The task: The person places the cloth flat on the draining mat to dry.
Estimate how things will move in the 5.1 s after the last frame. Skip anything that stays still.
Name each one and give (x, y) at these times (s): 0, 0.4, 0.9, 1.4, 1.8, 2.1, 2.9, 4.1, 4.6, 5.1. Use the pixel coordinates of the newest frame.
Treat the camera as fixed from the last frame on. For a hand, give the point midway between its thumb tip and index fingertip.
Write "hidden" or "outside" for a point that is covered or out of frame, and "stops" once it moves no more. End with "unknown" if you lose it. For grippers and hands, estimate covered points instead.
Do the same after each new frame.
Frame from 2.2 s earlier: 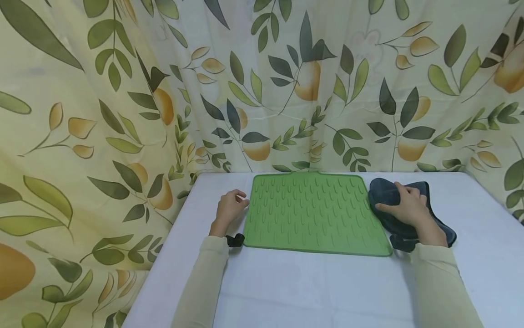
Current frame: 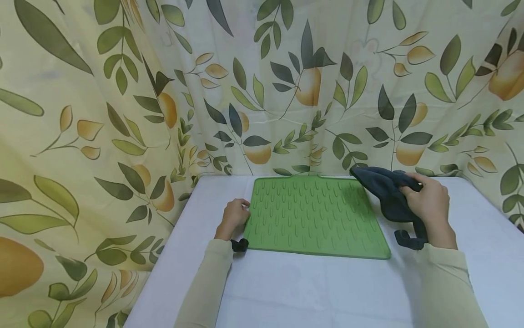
dark grey cloth: (395, 192) (379, 187) (354, 185) (333, 190) (321, 192) (313, 201) (309, 213) (315, 215) stops
left hand: (257, 209) (257, 209) (257, 209) (258, 209) (258, 209) (258, 209) (257, 209) (287, 215) stops
right hand: (413, 179) (399, 176) (375, 175) (354, 180) (344, 183) (334, 190) (323, 212) (350, 210) (355, 216) (356, 208)

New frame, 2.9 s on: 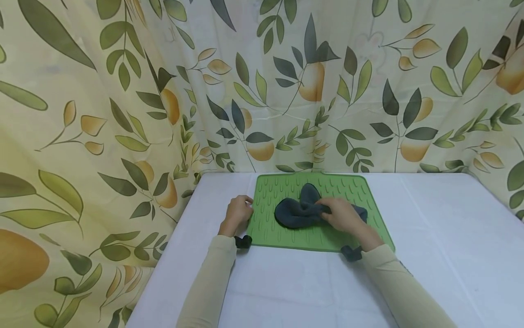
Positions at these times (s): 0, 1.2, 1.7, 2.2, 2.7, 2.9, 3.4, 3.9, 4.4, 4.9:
dark grey cloth: (313, 210) (318, 212) (319, 213) (322, 211) (324, 209) (324, 205) (322, 199) (322, 212) stops
left hand: (260, 206) (290, 211) (290, 210) (291, 213) (284, 200) (279, 193) (270, 184) (275, 199) (269, 208) (275, 203)
right hand: (327, 209) (354, 207) (358, 213) (360, 205) (372, 200) (376, 195) (381, 190) (371, 206) (366, 201) (367, 208)

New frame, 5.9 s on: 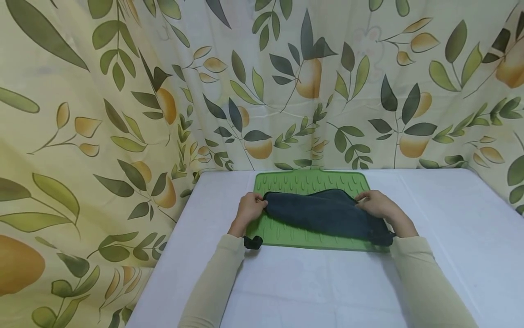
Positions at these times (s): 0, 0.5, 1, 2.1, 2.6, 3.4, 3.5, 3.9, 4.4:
dark grey cloth: (326, 213) (326, 211) (327, 196) (331, 200) (335, 199) (336, 199) (337, 198) (331, 201) (323, 204)
left hand: (276, 201) (275, 191) (278, 175) (287, 192) (299, 190) (324, 209) (321, 207) (297, 202) (281, 217)
right hand: (365, 203) (357, 192) (364, 181) (380, 207) (380, 213) (381, 203) (383, 203) (381, 205) (378, 216)

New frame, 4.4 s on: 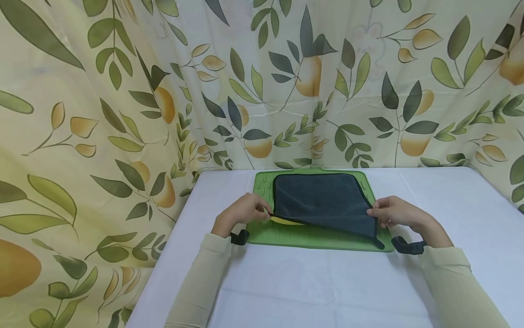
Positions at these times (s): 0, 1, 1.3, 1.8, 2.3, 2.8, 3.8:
left hand: (281, 217) (278, 214) (276, 217) (278, 222) (278, 222) (280, 195) (284, 184)
right hand: (379, 216) (379, 224) (378, 226) (378, 226) (378, 226) (375, 201) (364, 188)

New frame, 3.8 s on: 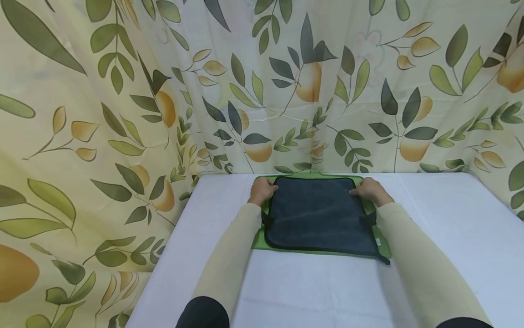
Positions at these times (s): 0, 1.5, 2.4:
left hand: (284, 188) (282, 198) (282, 219)
right hand: (364, 192) (366, 207) (374, 225)

